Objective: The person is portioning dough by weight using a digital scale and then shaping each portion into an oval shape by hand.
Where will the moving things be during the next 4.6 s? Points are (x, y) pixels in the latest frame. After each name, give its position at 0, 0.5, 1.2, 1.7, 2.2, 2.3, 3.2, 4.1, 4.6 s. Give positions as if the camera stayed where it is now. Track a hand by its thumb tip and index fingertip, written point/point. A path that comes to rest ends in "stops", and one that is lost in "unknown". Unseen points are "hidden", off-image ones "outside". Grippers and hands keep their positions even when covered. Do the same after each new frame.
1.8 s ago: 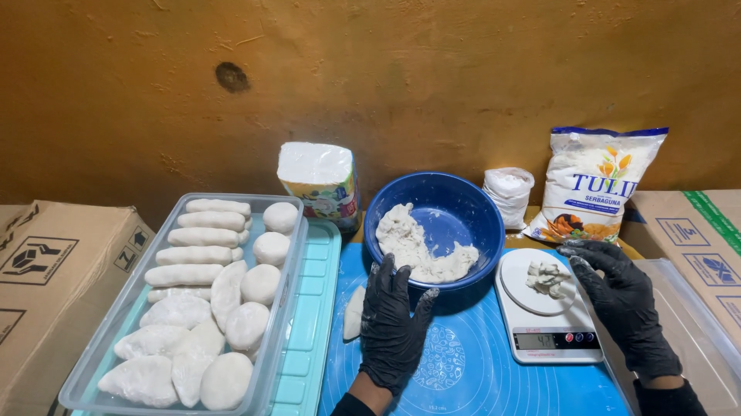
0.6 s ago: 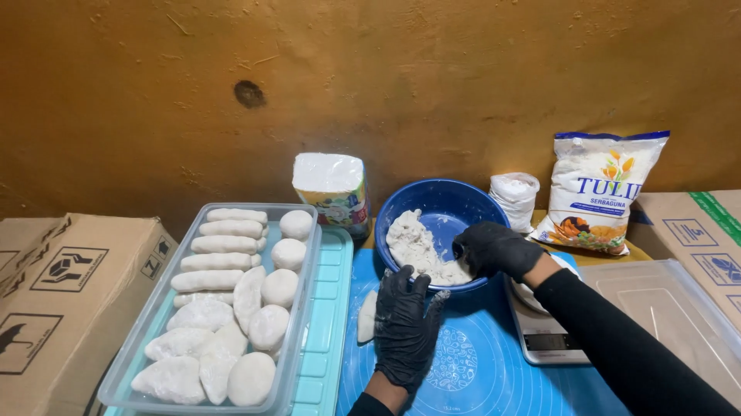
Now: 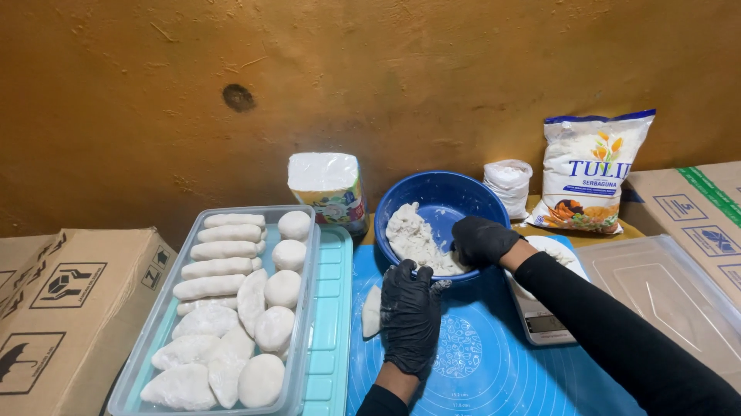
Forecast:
right hand: (463, 257)/(469, 253) (521, 207)/(518, 194) (572, 259)/(568, 246) (579, 263)/(575, 245) (609, 235)/(618, 229) (608, 236)/(617, 228) (461, 264)/(466, 257) (574, 251)/(572, 236) (573, 264)/(563, 246)

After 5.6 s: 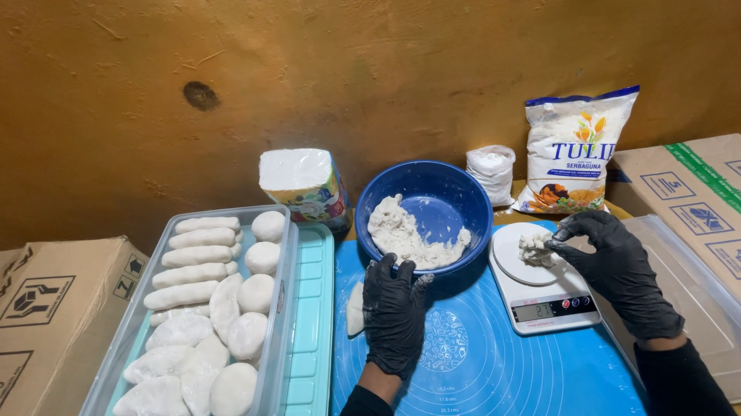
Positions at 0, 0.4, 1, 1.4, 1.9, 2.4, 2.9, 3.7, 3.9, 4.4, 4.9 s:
right hand: (555, 248)/(562, 232) (562, 245)/(562, 227) (590, 224)/(593, 212) (586, 223)/(589, 210) (458, 234)/(461, 229) (451, 243)/(453, 239) (556, 238)/(555, 225) (568, 246)/(564, 223) (584, 237)/(581, 216) (594, 230)/(594, 215) (583, 232)/(581, 215)

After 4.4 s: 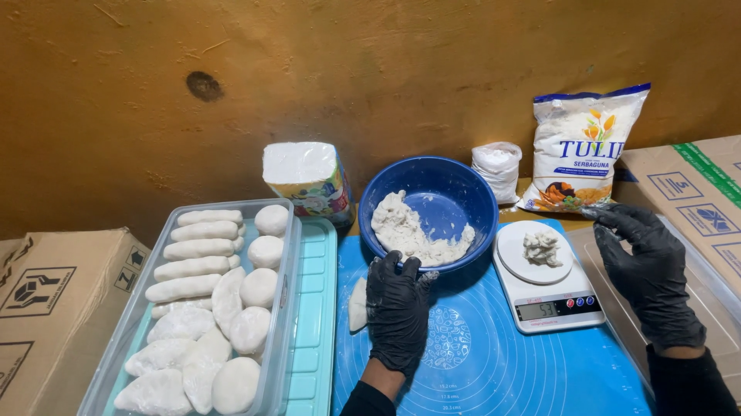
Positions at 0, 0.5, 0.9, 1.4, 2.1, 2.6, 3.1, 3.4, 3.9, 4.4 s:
white dough portion: (541, 248) (541, 248) (541, 248) (541, 248) (541, 248) (541, 248) (541, 248) (541, 248) (547, 244) (562, 222)
left hand: (417, 281)/(414, 260) (420, 279)/(415, 260) (416, 280)/(416, 257) (412, 276)/(418, 257) (437, 274)/(415, 253) (433, 273)/(413, 252) (433, 272)/(414, 254) (433, 273)/(412, 254) stops
right hand: (601, 227)/(602, 213) (590, 230)/(588, 212) (467, 233)/(468, 223) (464, 243)/(459, 231) (556, 231)/(556, 220) (580, 229)/(572, 215) (614, 211)/(603, 210) (615, 208)/(607, 208) (534, 254)/(542, 211) (549, 232)/(558, 210)

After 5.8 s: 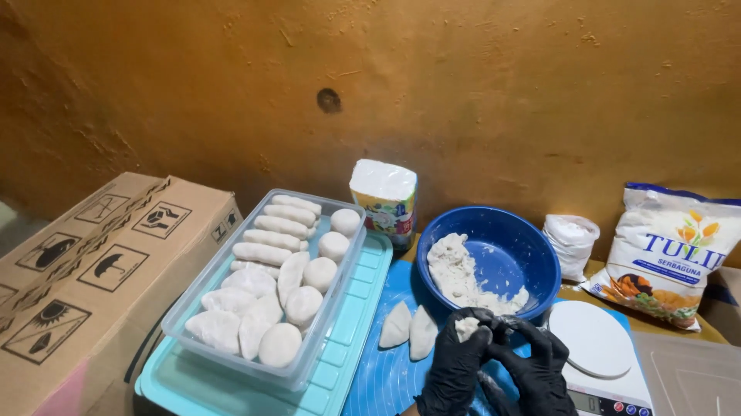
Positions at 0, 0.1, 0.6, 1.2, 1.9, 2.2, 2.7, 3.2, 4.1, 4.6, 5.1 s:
white dough portion: (467, 329) (460, 323) (463, 347) (470, 341) (481, 334) (466, 371) (506, 353) (595, 396) (462, 367) (526, 370) (594, 373)
left hand: (489, 326)/(486, 318) (478, 315)/(480, 304) (467, 317)/(464, 358) (484, 338)/(506, 330) (466, 327)/(481, 308) (466, 320)/(459, 356) (470, 330)/(509, 324) (488, 342)/(514, 340) (463, 323)/(463, 357) (482, 338)/(532, 330) (506, 354)/(520, 334)
right hand: (492, 381)/(487, 345) (497, 379)/(489, 339) (542, 367)/(549, 338) (509, 381)/(508, 346) (554, 375)/(526, 332) (583, 385)/(550, 356) (527, 391)/(532, 342) (656, 340)/(617, 380) (586, 384)/(552, 356) (525, 384)/(515, 336) (632, 327)/(586, 351)

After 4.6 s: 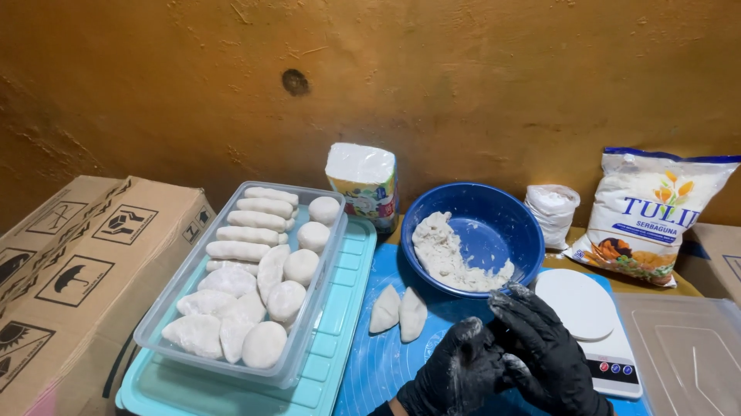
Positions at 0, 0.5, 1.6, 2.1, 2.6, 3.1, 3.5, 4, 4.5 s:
white dough portion: (515, 338) (579, 335) (501, 318) (507, 323) (501, 323) (511, 333) (489, 317) (512, 324) (498, 329)
left hand: (471, 312)/(519, 299) (495, 326)/(507, 304) (509, 339)/(502, 305) (506, 335)/(487, 291) (500, 318)/(510, 311) (509, 345)/(489, 286) (480, 314)/(484, 300) (499, 330)/(499, 296) (495, 324)/(492, 301)
right hand: (514, 353)/(503, 308) (615, 288)/(571, 315) (514, 336)/(514, 304) (512, 336)/(517, 303) (509, 334)/(504, 306) (523, 334)/(523, 312) (511, 327)/(512, 291) (519, 332)/(520, 311) (517, 331)/(511, 303)

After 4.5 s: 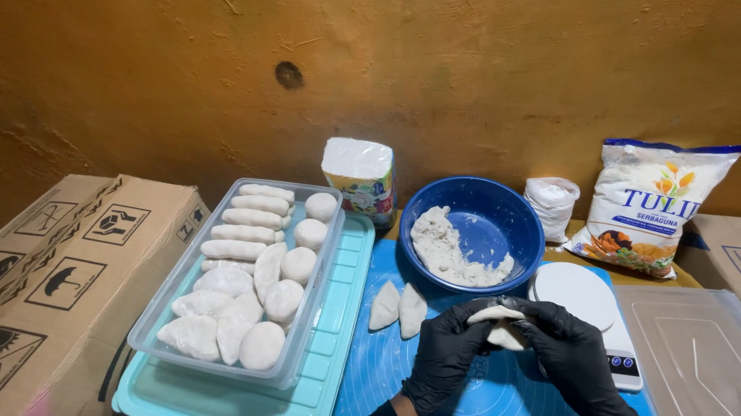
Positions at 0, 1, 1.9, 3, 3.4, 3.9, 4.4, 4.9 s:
white dough portion: (499, 324) (527, 303) (502, 311) (511, 320) (511, 315) (508, 316) (514, 316) (504, 311)
left hand: (496, 318)/(492, 295) (507, 329)/(488, 274) (486, 313)/(491, 298) (511, 342)/(499, 299) (503, 336)/(495, 300) (492, 317)/(498, 307) (504, 327)/(509, 310) (502, 328)/(491, 302)
right hand: (518, 324)/(512, 297) (542, 308)/(533, 302) (517, 341)/(508, 301) (529, 334)/(524, 319) (524, 343)/(521, 312) (513, 346)/(517, 300) (517, 324)/(509, 320) (519, 325)/(506, 315)

